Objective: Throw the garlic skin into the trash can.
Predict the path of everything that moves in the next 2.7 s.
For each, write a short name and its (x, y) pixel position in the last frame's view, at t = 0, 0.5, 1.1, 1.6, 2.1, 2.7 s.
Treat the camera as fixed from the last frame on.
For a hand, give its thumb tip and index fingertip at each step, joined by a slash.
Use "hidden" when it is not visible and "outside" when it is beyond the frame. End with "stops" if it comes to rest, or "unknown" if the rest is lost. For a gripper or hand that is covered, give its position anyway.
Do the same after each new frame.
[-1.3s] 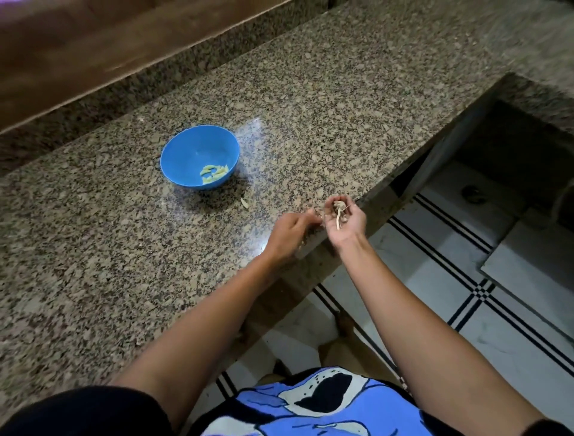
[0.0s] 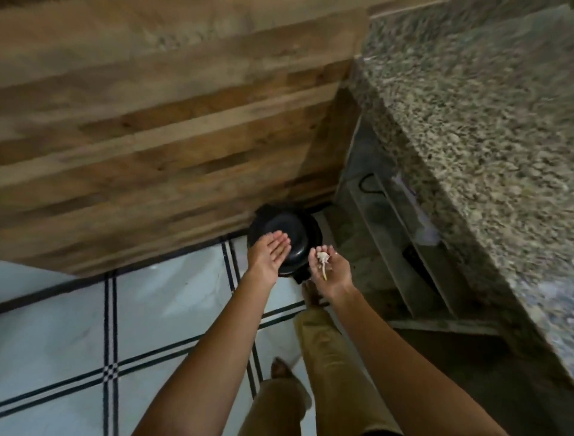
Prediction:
garlic skin and stem scraps: (323, 260) (313, 250) hidden hidden hidden hidden
left hand: (273, 236)/(284, 234) (283, 235)/(290, 233) (282, 233)/(283, 229) (280, 242)/(279, 243) (473, 214)/(485, 213) outside
right hand: (328, 248)/(323, 246) (316, 248)/(307, 240) (293, 233)/(289, 240) (304, 221)/(292, 229) (507, 233)/(494, 225) outside

